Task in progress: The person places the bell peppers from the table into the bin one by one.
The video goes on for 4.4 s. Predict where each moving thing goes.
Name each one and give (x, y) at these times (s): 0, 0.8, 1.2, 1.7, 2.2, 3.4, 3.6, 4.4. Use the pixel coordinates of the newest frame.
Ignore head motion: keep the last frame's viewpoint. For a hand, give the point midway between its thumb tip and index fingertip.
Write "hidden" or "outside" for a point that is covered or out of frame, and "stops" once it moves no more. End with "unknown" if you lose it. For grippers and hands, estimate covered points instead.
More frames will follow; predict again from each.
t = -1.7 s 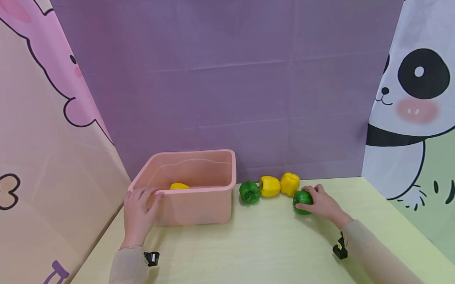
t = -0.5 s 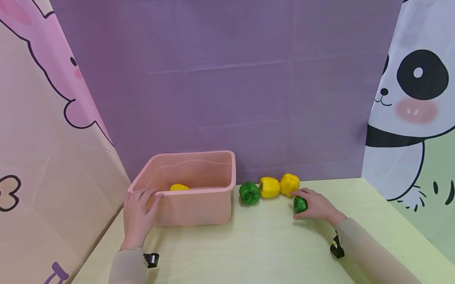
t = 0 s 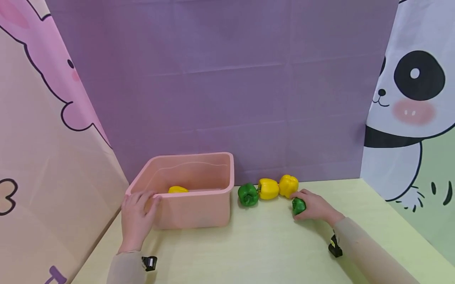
green bell pepper: (299, 206) (299, 206) (298, 203) (293, 199) (289, 197) (288, 195) (288, 195) (284, 187)
right hand: (284, 207) (284, 207) (283, 203) (278, 199) (274, 197) (273, 196) (273, 195) (268, 187)

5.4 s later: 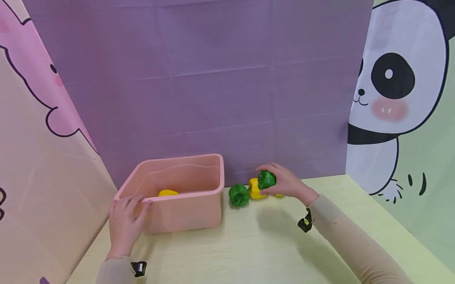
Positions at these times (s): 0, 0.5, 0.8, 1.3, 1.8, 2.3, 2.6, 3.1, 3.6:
green bell pepper: (267, 181) (263, 177) (262, 175) (260, 171) (257, 169) (252, 164) (250, 162) (247, 160) (243, 157)
right hand: (251, 181) (248, 178) (246, 176) (244, 172) (242, 169) (237, 165) (235, 162) (233, 161) (228, 159)

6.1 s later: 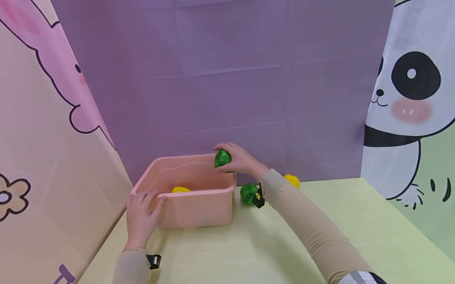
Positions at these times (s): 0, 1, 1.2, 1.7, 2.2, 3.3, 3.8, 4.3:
green bell pepper: (223, 159) (218, 165) (216, 168) (215, 173) (214, 178) (216, 186) (211, 186) (203, 187)
right hand: (209, 159) (205, 165) (203, 169) (202, 174) (203, 179) stops

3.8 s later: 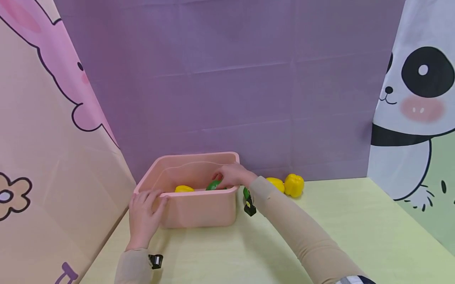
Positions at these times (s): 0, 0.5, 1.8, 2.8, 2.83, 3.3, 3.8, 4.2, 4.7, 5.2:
yellow bell pepper: (294, 185) (294, 185) (294, 185) (294, 185) (294, 185) (294, 187) (296, 189) (297, 190) (300, 190) (304, 190)
right hand: (209, 183) (207, 181) (253, 163) (276, 180) (276, 180) (279, 185) (282, 188) (282, 188) (286, 186) (290, 183)

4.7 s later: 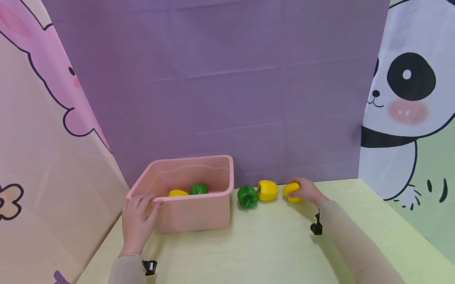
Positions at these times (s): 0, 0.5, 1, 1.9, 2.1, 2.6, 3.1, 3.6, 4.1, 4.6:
right hand: (279, 188) (283, 185) (284, 186) (284, 187) (284, 187) (285, 187) (286, 185) (286, 183) stops

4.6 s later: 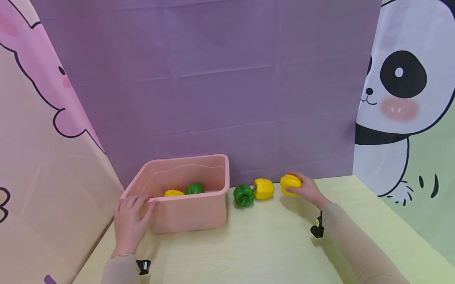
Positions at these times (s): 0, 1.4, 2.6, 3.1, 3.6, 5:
yellow bell pepper: (291, 185) (272, 179) (266, 182) (262, 179) (261, 174) (252, 164)
right hand: (279, 179) (260, 175) (254, 178) (250, 174) (249, 170) (240, 159)

